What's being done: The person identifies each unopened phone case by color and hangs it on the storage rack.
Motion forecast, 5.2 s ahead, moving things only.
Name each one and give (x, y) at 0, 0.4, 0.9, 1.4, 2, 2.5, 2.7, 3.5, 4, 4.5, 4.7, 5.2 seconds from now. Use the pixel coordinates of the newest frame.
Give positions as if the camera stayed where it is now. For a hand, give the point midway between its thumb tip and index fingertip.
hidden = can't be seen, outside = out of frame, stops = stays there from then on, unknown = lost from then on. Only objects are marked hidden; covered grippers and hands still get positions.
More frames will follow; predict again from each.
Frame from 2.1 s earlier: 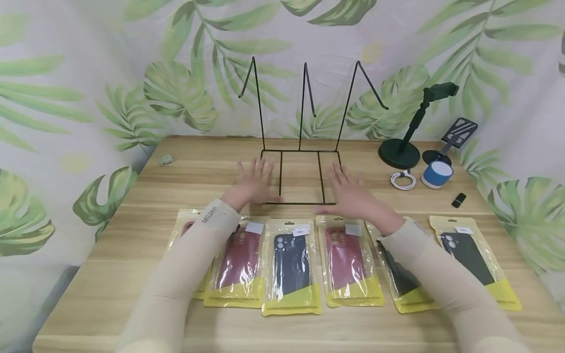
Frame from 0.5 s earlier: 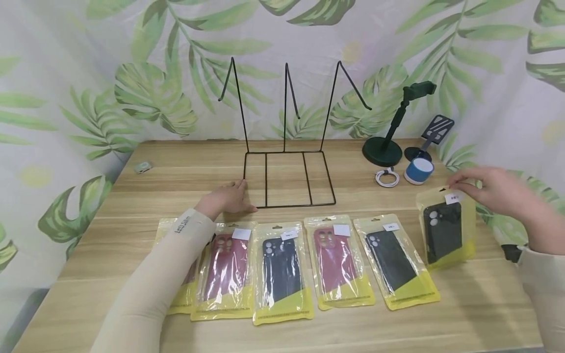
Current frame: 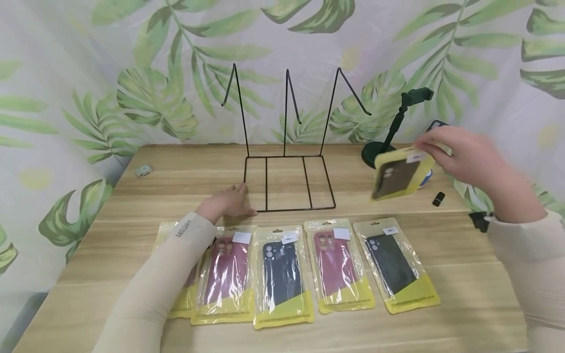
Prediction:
black phone case in yellow pouch: (399, 174) (363, 158) (352, 149) (339, 126) (331, 112) (332, 110) stops
black phone case in yellow pouch: (394, 264) (394, 264) (394, 264) (394, 264) (394, 264) (394, 264) (394, 264) (394, 264) (392, 259) (386, 224) (380, 210) (367, 165)
right hand: (407, 149) (370, 120) (357, 110) (349, 94) (339, 79) (348, 74) (363, 93) (370, 219) (376, 216) (386, 186) (387, 180) (381, 130)

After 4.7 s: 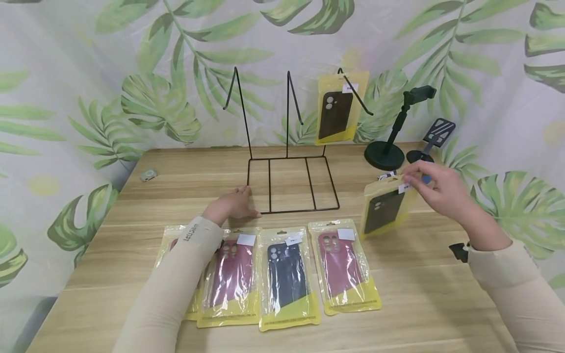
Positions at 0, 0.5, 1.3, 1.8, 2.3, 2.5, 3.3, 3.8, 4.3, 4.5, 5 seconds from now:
black phone case in yellow pouch: (385, 209) (370, 164) (349, 143) (340, 126) (335, 116) (335, 115) (329, 112) stops
red phone case in yellow pouch: (343, 266) (343, 266) (343, 266) (343, 266) (343, 266) (343, 266) (343, 266) (343, 266) (341, 268) (340, 262) (334, 231)
right hand: (391, 179) (384, 129) (361, 108) (354, 95) (347, 86) (346, 85) (360, 138) (334, 216) (335, 227) (335, 219) (337, 189)

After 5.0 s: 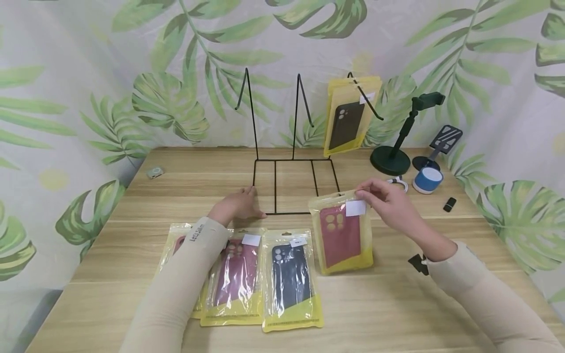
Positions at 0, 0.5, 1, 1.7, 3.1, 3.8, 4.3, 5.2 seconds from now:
red phone case in yellow pouch: (342, 233) (318, 181) (305, 163) (302, 139) (297, 114) stops
right hand: (345, 193) (331, 147) (319, 128) (312, 106) (314, 103) (329, 206) stops

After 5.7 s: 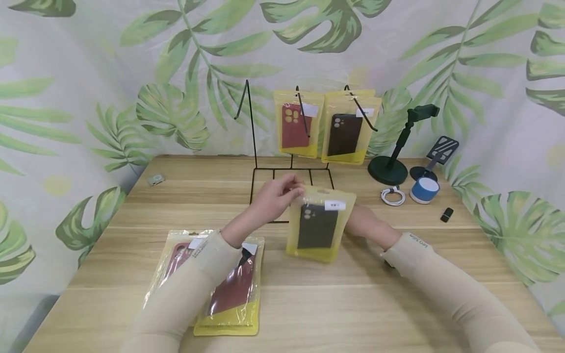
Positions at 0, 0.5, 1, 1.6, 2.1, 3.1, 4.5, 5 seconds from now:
black phone case in yellow pouch: (319, 225) (354, 175) (368, 168) (356, 148) (352, 140) stops
left hand: (295, 189) (321, 139) (340, 131) (332, 118) (328, 107) (287, 197) (215, 241) (220, 228)

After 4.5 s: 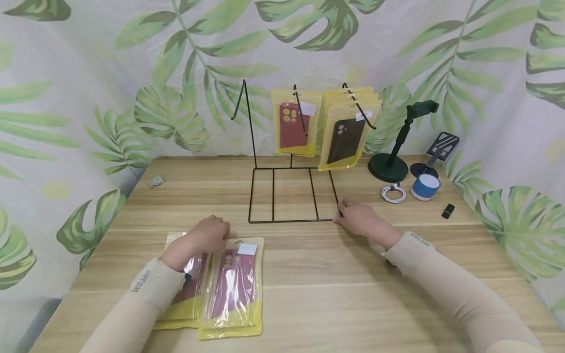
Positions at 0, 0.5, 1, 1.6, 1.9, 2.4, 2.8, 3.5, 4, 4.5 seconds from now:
red phone case in yellow pouch: (233, 286) (239, 281) (260, 241) (305, 194) (310, 178) (299, 154) (300, 145) (297, 135) stops
left hand: (215, 241) (220, 229) (231, 203) (269, 151) (277, 136) (274, 121) (273, 111) (273, 102) (258, 135) (220, 191)

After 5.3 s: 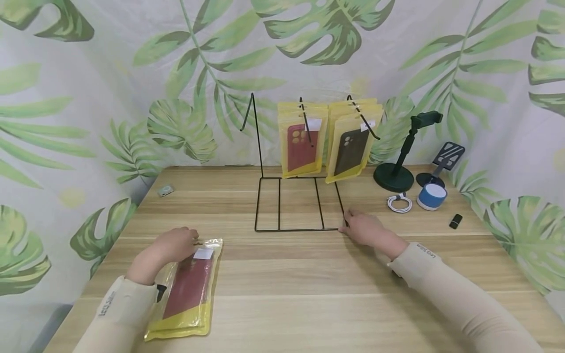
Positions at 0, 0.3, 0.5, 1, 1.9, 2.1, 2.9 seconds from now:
red phone case in yellow pouch: (187, 287) (187, 293) (189, 295) (209, 270) (302, 201) (312, 188) hidden
left hand: (188, 243) (179, 248) (176, 249) (203, 221) (279, 159) (291, 147) unknown

